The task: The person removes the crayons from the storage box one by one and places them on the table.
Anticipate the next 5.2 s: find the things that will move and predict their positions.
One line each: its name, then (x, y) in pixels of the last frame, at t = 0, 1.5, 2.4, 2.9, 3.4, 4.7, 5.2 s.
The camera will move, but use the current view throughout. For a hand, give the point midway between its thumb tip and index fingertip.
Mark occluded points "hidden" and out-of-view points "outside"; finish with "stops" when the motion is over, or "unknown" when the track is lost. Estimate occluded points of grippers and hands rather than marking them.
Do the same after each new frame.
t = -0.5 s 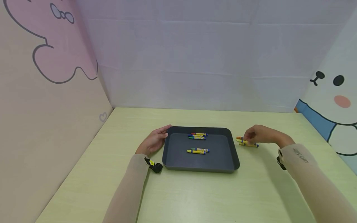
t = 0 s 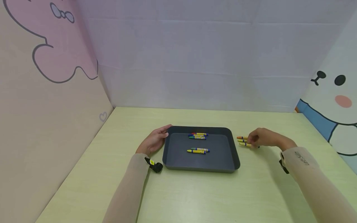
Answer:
right hand: (248, 146) (248, 149) (244, 142) (235, 138) (221, 136) (197, 148) (197, 149)

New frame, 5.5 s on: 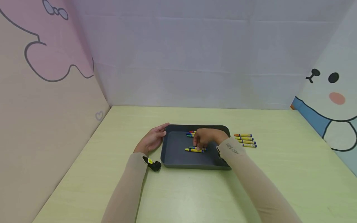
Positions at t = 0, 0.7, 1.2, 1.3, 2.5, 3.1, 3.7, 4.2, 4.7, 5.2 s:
gray crayon: (198, 147) (198, 147) (198, 147) (198, 147) (209, 140) (224, 138) (233, 140) (241, 141) (245, 144) (249, 147)
right hand: (196, 149) (195, 148) (195, 147) (195, 147) (207, 140) (221, 139) (230, 140) (238, 141) (242, 145) (245, 147)

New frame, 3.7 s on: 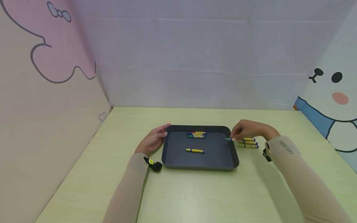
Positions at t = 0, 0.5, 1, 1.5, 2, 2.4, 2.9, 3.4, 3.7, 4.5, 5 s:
gray crayon: (234, 140) (242, 141) (247, 144) (250, 146) stops
right hand: (232, 140) (240, 141) (244, 145) (247, 148) (247, 148) (247, 149) (247, 149) (247, 148) (246, 144) (229, 132) (214, 133)

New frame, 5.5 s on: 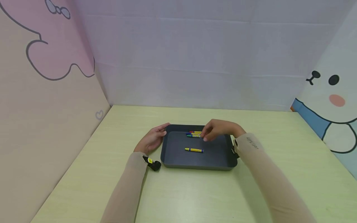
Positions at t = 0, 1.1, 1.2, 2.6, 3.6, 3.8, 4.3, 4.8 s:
yellow-green crayon: (194, 150) (194, 150) (194, 150) (194, 149) (200, 146) (204, 143) (216, 142) (229, 140)
right hand: (202, 139) (192, 150) (192, 150) (192, 150) (198, 146) (202, 144) (214, 142) (227, 141)

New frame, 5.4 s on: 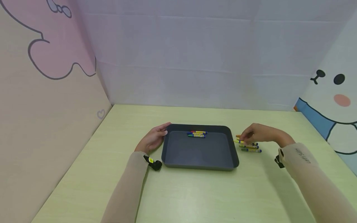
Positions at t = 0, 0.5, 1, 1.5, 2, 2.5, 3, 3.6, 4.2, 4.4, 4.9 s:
yellow-green crayon: (244, 142) (248, 147) (251, 151) stops
right hand: (241, 143) (245, 148) (249, 152) (249, 153) (249, 153) (249, 153) (249, 153) (243, 143) (232, 132) (227, 130) (212, 127)

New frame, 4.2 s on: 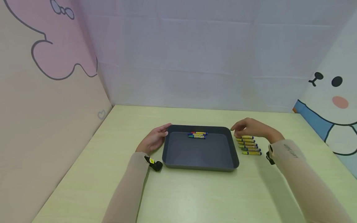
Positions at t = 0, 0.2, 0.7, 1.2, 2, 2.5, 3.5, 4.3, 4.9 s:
right hand: (232, 133) (227, 131) (213, 128) (202, 130) (197, 135) (197, 137) stops

